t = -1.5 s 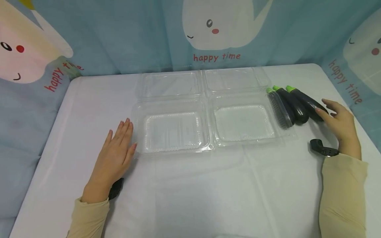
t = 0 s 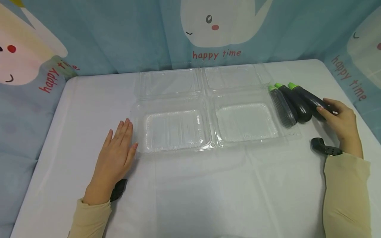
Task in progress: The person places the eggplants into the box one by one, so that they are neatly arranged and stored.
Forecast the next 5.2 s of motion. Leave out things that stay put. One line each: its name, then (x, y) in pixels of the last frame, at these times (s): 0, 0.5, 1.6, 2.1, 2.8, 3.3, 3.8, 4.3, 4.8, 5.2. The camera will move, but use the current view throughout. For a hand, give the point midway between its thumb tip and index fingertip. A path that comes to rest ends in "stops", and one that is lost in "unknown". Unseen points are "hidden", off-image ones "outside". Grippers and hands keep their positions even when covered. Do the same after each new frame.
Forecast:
dark purple eggplant with green stem: (310, 100) (310, 100) (313, 97) (314, 95) (313, 90) (312, 86) (305, 83) (300, 82) (295, 81) (291, 81)
right hand: (322, 102) (322, 102) (325, 100) (326, 97) (326, 94) (326, 91) (320, 87) (313, 85) (309, 86) (304, 87)

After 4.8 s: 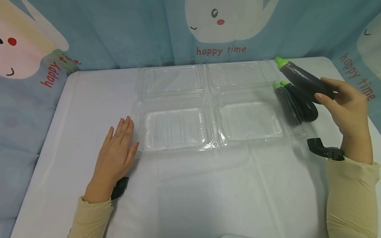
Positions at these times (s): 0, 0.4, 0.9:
dark purple eggplant with green stem: (304, 79) (299, 79) (293, 81)
right hand: (317, 85) (312, 86) (305, 88)

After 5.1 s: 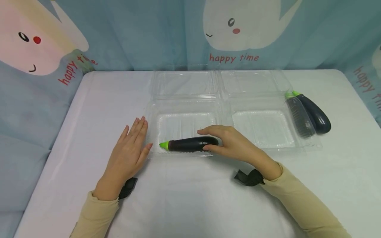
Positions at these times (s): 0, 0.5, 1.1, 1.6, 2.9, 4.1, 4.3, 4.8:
right hand: (198, 142) (203, 140) (224, 131) (245, 127) (287, 116) (313, 107) (314, 107) (321, 106)

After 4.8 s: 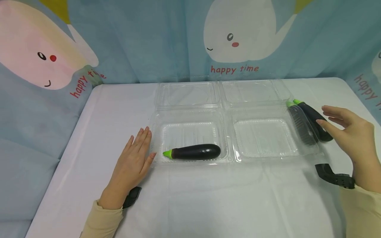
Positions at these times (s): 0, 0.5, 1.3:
right hand: (321, 112) (326, 114) (322, 103)

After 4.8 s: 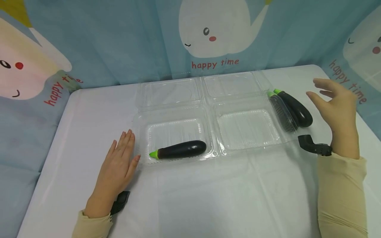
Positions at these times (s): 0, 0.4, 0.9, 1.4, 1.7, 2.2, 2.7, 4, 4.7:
dark purple eggplant with green stem: (295, 108) (295, 108) (295, 108) (294, 107) (294, 107) (295, 106) (303, 102) (312, 87) (308, 85)
right hand: (313, 84) (323, 90) (305, 100) (297, 104) (296, 104) (298, 104) (307, 100) (318, 87) (313, 85)

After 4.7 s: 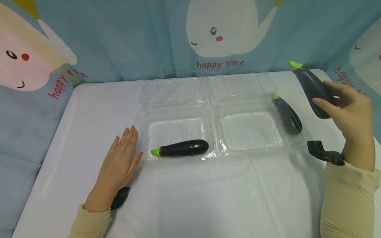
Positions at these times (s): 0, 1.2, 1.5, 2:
dark purple eggplant with green stem: (314, 89) (284, 88) (276, 86) (253, 92)
right hand: (319, 89) (290, 89) (282, 90) (258, 95)

